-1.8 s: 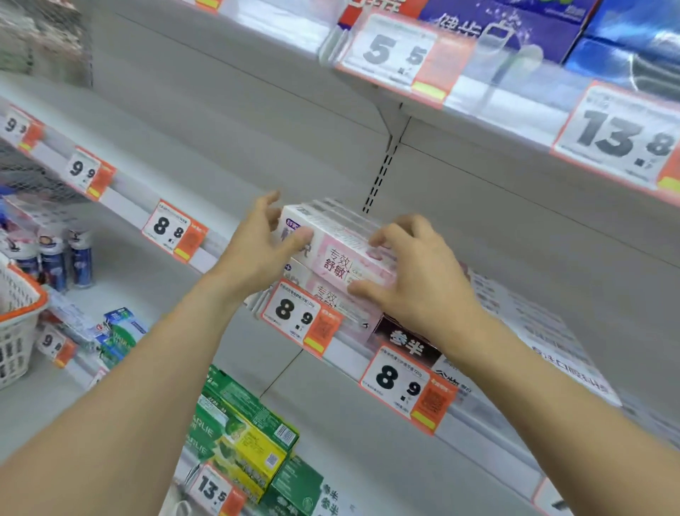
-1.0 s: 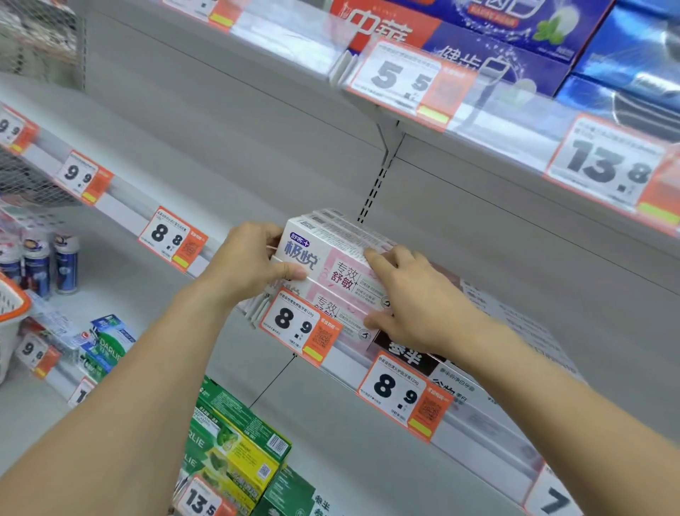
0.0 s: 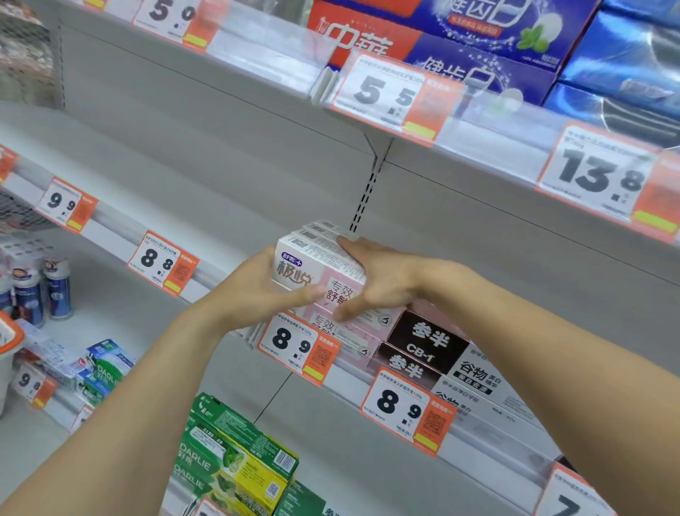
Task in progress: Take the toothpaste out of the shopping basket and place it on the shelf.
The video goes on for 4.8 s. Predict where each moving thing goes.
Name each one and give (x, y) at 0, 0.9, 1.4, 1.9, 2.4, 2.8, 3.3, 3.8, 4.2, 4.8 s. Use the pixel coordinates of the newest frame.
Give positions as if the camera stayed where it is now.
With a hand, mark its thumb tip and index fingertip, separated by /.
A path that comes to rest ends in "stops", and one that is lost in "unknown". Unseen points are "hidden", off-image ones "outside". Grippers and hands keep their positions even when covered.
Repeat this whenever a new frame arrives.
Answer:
left hand: (323, 289)/(309, 260) (322, 217)/(335, 244) (333, 213)/(308, 198) (388, 343)/(396, 261) (488, 402)/(502, 293) (498, 400)/(512, 320) (495, 408)/(521, 325) (496, 407)/(523, 331) (470, 390)/(523, 337) (89, 424)/(93, 413)
right hand: (332, 320)/(339, 235) (333, 319)/(344, 231) (344, 331)/(375, 241) (450, 392)/(478, 301) (492, 396)/(528, 318) (599, 500)/(637, 405) (598, 492)/(626, 422) (557, 432)/(587, 376) (546, 430)/(574, 373) (117, 469)/(158, 440)

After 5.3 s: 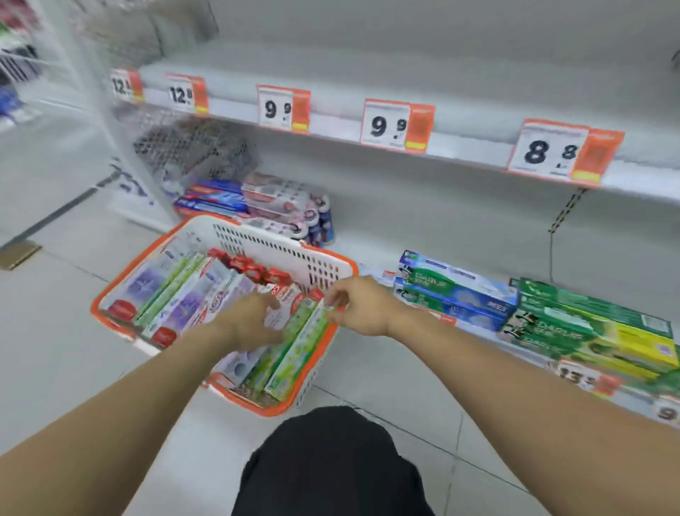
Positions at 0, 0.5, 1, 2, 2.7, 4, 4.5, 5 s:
purple star Colgate toothpaste box: (278, 314) (263, 321) (306, 271) (344, 251) (453, 7) outside (485, 80) (573, 97)
purple star Colgate toothpaste box: hidden hidden (191, 352) (239, 267) (300, 99) (487, 58) (487, 58) (588, 62)
left hand: (284, 339)/(277, 308) (278, 315)/(262, 318) (261, 278)/(263, 256) (242, 275)/(246, 284) (314, 137)/(321, 137) (392, 27)/outside (444, 96)/(434, 75) (517, 106)/(505, 72)
right hand: (334, 317)/(330, 308) (280, 328)/(296, 300) (283, 263)/(286, 263) (321, 238)/(327, 250) (461, 50)/outside (515, 8)/outside (513, 104)/(514, 79) (559, 115)/(576, 75)

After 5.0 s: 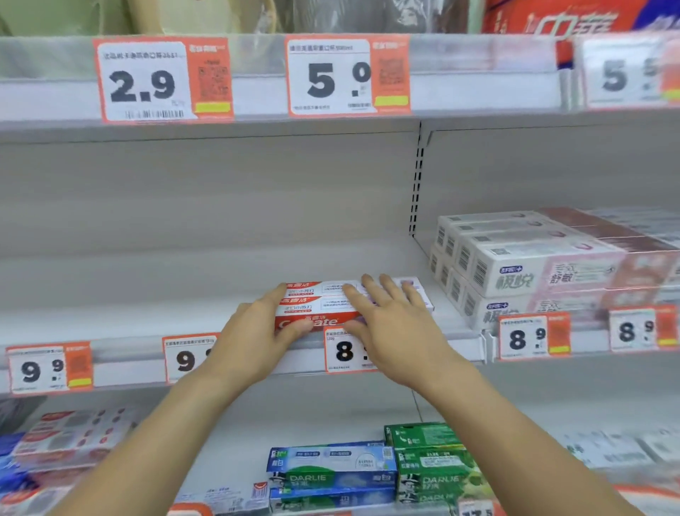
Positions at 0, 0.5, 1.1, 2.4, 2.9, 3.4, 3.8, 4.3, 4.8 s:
purple star Colgate toothpaste box: (348, 311) (387, 309) (390, 314) stops
purple star Colgate toothpaste box: (345, 288) (385, 287) (379, 289) stops
left hand: (312, 317)/(295, 284) (353, 312)/(328, 277) (266, 328)/(268, 315) outside outside outside outside outside outside
right hand: (347, 317)/(348, 280) (399, 316)/(394, 284) (321, 344)/(309, 319) outside outside outside outside outside outside

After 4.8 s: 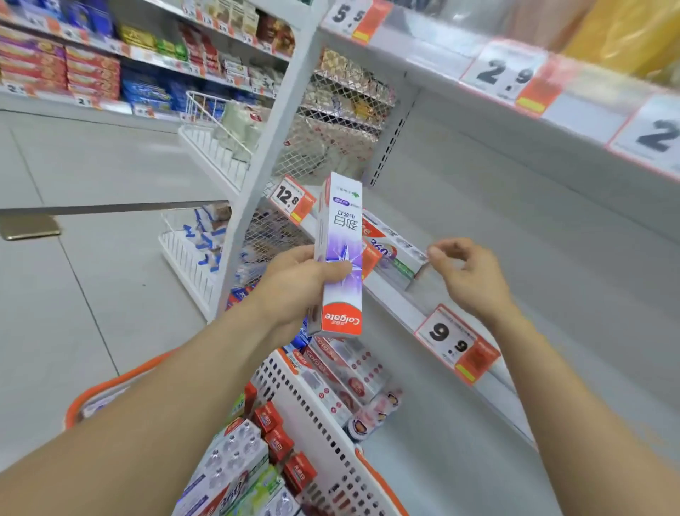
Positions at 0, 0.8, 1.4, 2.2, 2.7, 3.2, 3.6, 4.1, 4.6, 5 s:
purple star Colgate toothpaste box: (341, 255) (660, 488) outside outside outside outside outside outside hidden hidden
left hand: (348, 270)/(352, 260) (531, 413)/(515, 437) outside outside outside outside outside outside outside/(293, 515) outside
right hand: (427, 251)/(429, 255) outside outside outside outside outside outside outside outside/(369, 507) outside/(289, 470)

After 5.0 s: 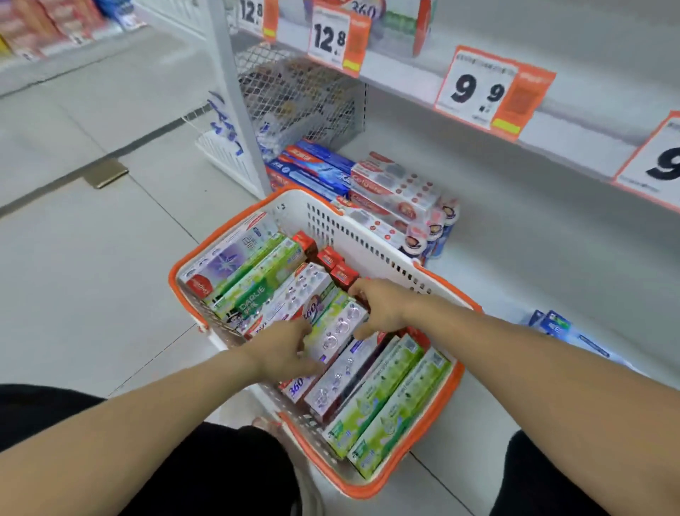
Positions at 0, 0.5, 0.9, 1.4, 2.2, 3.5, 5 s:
purple star Colgate toothpaste box: (227, 255) (227, 255) (227, 255) (239, 249) (272, 76) outside outside
Colgate 360 toothpaste box: (327, 338) (337, 327) (357, 310) (345, 318) (383, 184) (406, 17) (360, 36)
left hand: (325, 367)/(308, 338) (324, 348)/(325, 341) (266, 269)/(255, 244) (229, 275)/(201, 265) (298, 129)/(308, 143) (360, 32)/(336, 28) (630, 22)/(636, 11)
right hand: (352, 335)/(350, 288) (354, 309)/(359, 276) (378, 286)/(382, 275) (365, 291)/(373, 279) (424, 199)/(447, 182) outside outside

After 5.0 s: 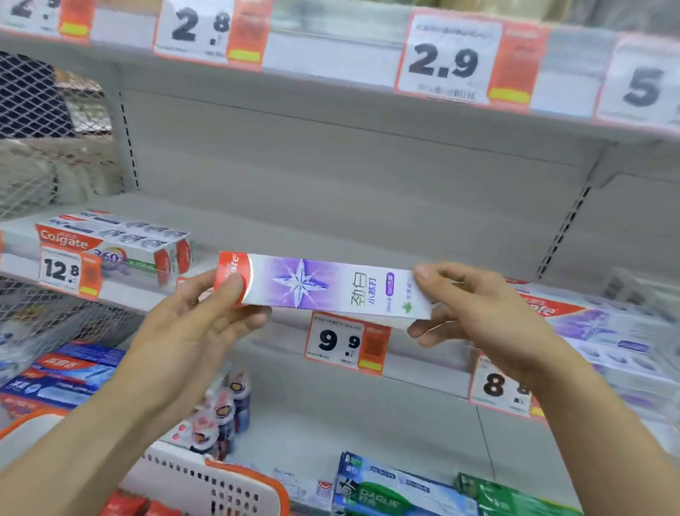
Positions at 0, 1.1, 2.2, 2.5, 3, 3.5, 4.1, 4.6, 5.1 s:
purple star Colgate toothpaste box: (324, 285) (571, 268) (580, 317) (581, 326) (577, 326) (586, 329) (588, 330) (626, 349) hidden
left hand: (237, 287)/(250, 274) (471, 288)/(429, 242) (524, 316)/(497, 270) (531, 334)/(516, 291) (507, 328)/(500, 314) (507, 329)/(503, 320) (511, 329)/(503, 319) (425, 362)/(423, 360) outside
right hand: (418, 267)/(404, 283) (671, 275)/(638, 216) (595, 347)/(573, 297) (584, 364)/(570, 291) (587, 350)/(564, 291) (602, 348)/(572, 296) (573, 356)/(574, 291) (459, 342)/(457, 336) outside

